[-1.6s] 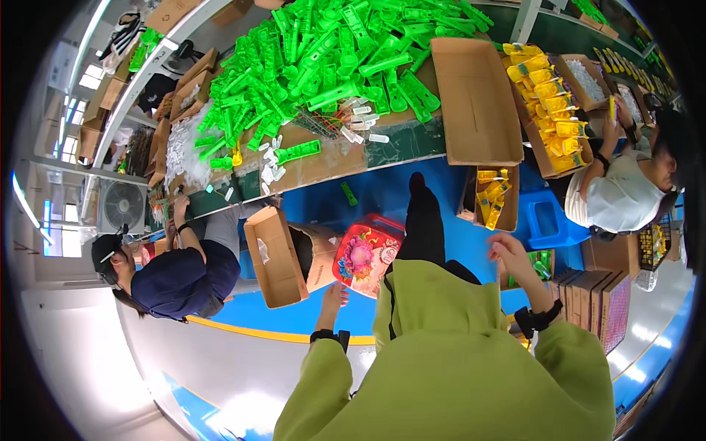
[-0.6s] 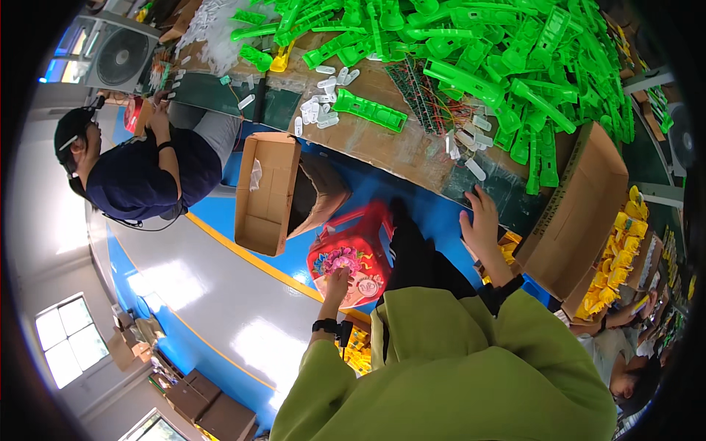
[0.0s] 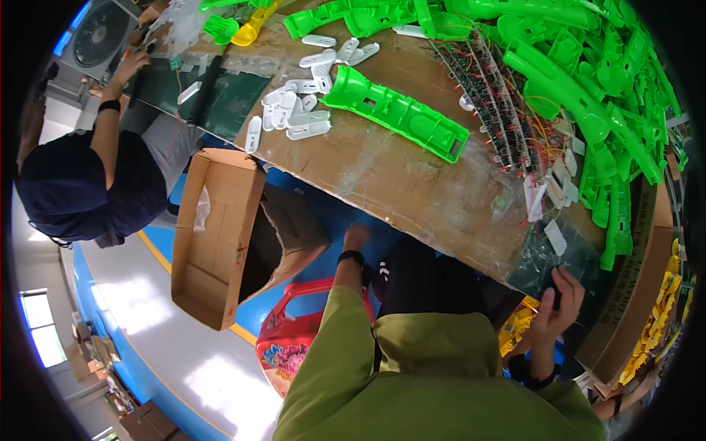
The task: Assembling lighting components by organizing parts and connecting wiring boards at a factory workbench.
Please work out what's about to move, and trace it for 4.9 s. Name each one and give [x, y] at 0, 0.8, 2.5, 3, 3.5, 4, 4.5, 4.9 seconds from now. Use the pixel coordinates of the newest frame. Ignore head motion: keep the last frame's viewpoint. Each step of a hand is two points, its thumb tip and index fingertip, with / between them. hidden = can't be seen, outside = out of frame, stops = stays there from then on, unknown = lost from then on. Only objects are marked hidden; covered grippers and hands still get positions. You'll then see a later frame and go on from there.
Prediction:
green plastic lamp housing: hidden hidden [383, 220] [350, 290] [382, 51] [422, 27] [381, 28] [392, 23]
left hand: [359, 228]/[358, 228] [371, 210]/[368, 201] [375, 222]/[374, 220] [299, 310]/[305, 305] [273, 104]/[290, 112] [358, 49]/[358, 43] [322, 36]/[324, 28] [279, 59]/[274, 38]
right hand: [548, 289]/[554, 271] [562, 298]/[577, 282] [553, 296]/[568, 275] [541, 297]/[548, 275] [539, 299]/[544, 277] [534, 295]/[544, 272] [522, 298]/[539, 270] [521, 300]/[538, 272]

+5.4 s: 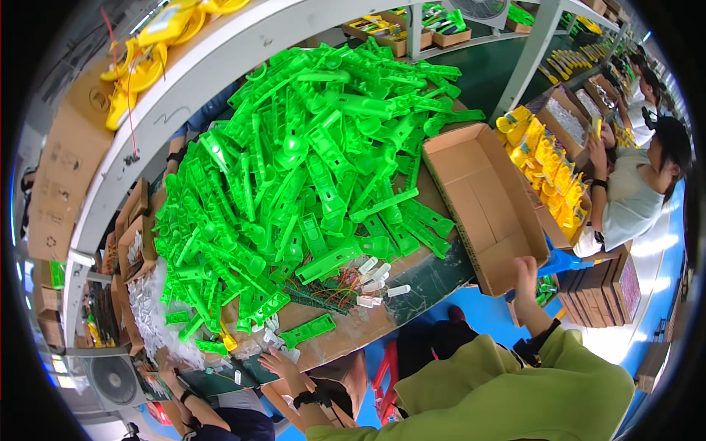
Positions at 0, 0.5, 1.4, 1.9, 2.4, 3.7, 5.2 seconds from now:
shallow cardboard tray: [485, 207] [481, 215] [293, 207] [200, 213] [188, 193] hidden hidden
left hand: [272, 350]/[259, 354] [249, 345]/[241, 354] [250, 317]/[250, 302] [196, 265]/[204, 250] [159, 220]/[169, 211] [283, 357]/[286, 352] [318, 327]/[311, 336]
right hand: [510, 264]/[512, 262] [515, 283]/[514, 275] [397, 237]/[404, 224] [322, 262]/[319, 260] [488, 285]/[480, 285] [462, 281]/[457, 278] unknown

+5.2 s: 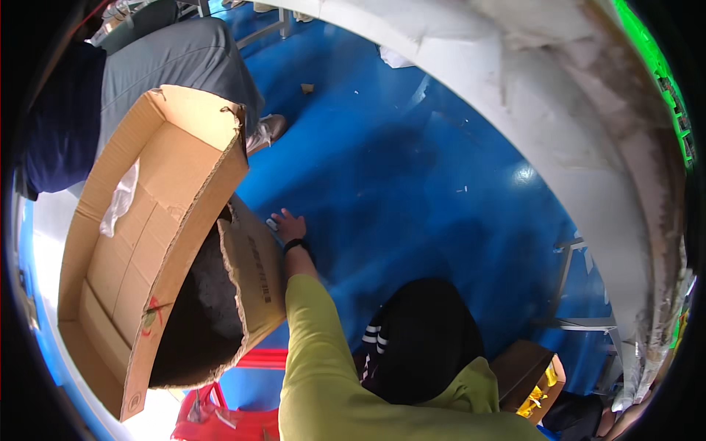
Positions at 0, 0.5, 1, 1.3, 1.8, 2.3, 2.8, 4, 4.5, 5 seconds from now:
red plastic stool with flower print: [232, 413] [232, 413] [232, 413] [232, 413] [232, 413] [232, 413] outside [255, 426] outside outside
small white plastic piece: [271, 224] [287, 237] [352, 215] [521, 420] [639, 71] [639, 71] [639, 71] hidden hidden hidden
left hand: [301, 216]/[279, 210] [300, 240]/[297, 241] [343, 214]/[341, 209] [514, 440]/[512, 435] unknown

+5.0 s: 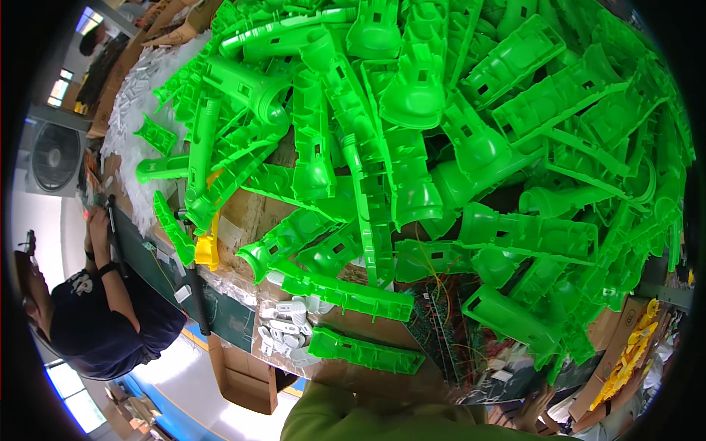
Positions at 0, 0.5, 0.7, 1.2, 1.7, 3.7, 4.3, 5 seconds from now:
cardboard tray with slit bottom: hidden [108, 86] [108, 86] [108, 86] [108, 86] [92, 104] [97, 315] outside
bunch of wired circuit boards with white lamps: hidden hidden hidden [77, 97] [77, 97] [73, 98] [74, 298] outside
left hand: [380, 339]/[375, 334] [348, 355]/[347, 347] [319, 374]/[322, 372] [138, 241]/[151, 238] [124, 128]/[119, 145] [94, 156]/[101, 163] [98, 342]/[107, 341] outside/[273, 355]
right hand: [531, 394]/[546, 380] [535, 386]/[534, 379] [536, 387]/[531, 382] [494, 378]/[488, 374] [468, 349]/[464, 352] [398, 318]/[404, 326] [587, 333]/[544, 262] [587, 433]/[587, 412]

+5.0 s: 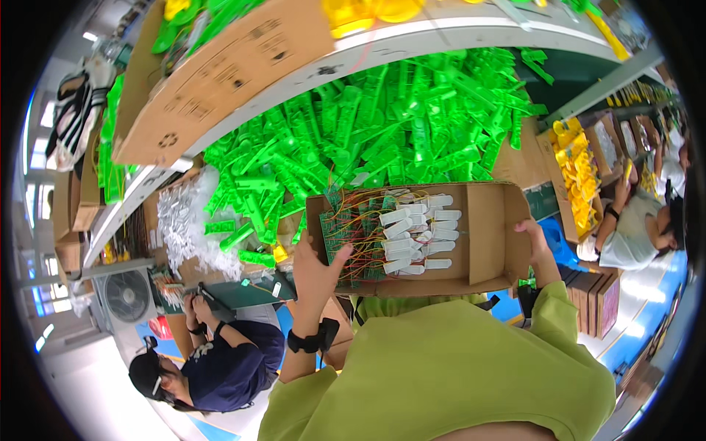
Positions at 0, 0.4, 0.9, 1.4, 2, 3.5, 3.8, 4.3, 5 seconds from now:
cardboard tray with slit bottom: [419, 239] [456, 252] [456, 239] [465, 221] [531, 204] [309, 264] [282, 252] [162, 240] [151, 238]
bunch of wired circuit boards with white lamps: [388, 235] [436, 248] [438, 244] [360, 228] [357, 247] hidden [364, 206] stops
left hand: [347, 249]/[308, 234] [408, 249]/[396, 237] [415, 247]/[398, 224] [333, 235]/[320, 208] [340, 250]/[332, 223] [260, 324]/[259, 311] [237, 319]/[241, 310] [170, 277]/[173, 279] [145, 265]/[150, 263]
right hand: [519, 225]/[511, 215] [537, 251]/[528, 234] [536, 229]/[525, 211] [547, 213]/[541, 210] [607, 241]/[601, 234] [370, 189]/[369, 187] [367, 176]/[364, 183] [355, 207]/[361, 209] [355, 209]/[363, 215]

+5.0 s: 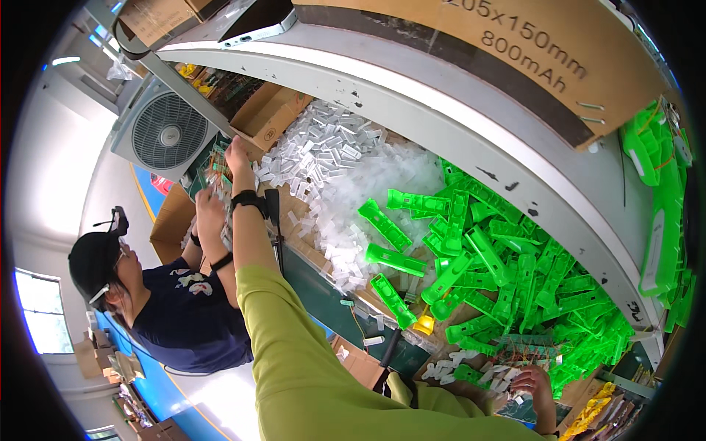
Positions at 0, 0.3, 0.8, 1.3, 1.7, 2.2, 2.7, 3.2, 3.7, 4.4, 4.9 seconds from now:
cardboard tray with slit bottom: [270, 114] [283, 103] [283, 103] [283, 103] [283, 103] [283, 103] [283, 103] [283, 103] hidden hidden hidden
worn shallow cardboard tray: [355, 362] [355, 362] [355, 362] [355, 362] [339, 363] [375, 386] [435, 402] [447, 392] [444, 392] [455, 396] [458, 400]
clear plastic wrapper scrap: [341, 353] [341, 353] [341, 353] [341, 353] [341, 353] [388, 372] [465, 404] [472, 401] [478, 399] [352, 356] hidden
left hand: [235, 135]/[243, 139] [329, 200]/[339, 200] [446, 353]/[445, 357] [385, 401]/[374, 399] [374, 373]/[362, 364] [386, 408]/[390, 402] [421, 425]/[429, 417] [472, 385]/[476, 376] [465, 387]/[464, 383] [351, 363]/[337, 355] [379, 384]/[379, 377]
right hand: [536, 372]/[524, 372] [527, 391]/[515, 391] [502, 417]/[496, 414] [510, 409]/[510, 406] [514, 407]/[514, 403] [502, 413]/[501, 411] [474, 416]/[483, 402] [486, 416]/[497, 402] [486, 416]/[497, 401] [500, 419]/[509, 405] [500, 423]/[510, 409]

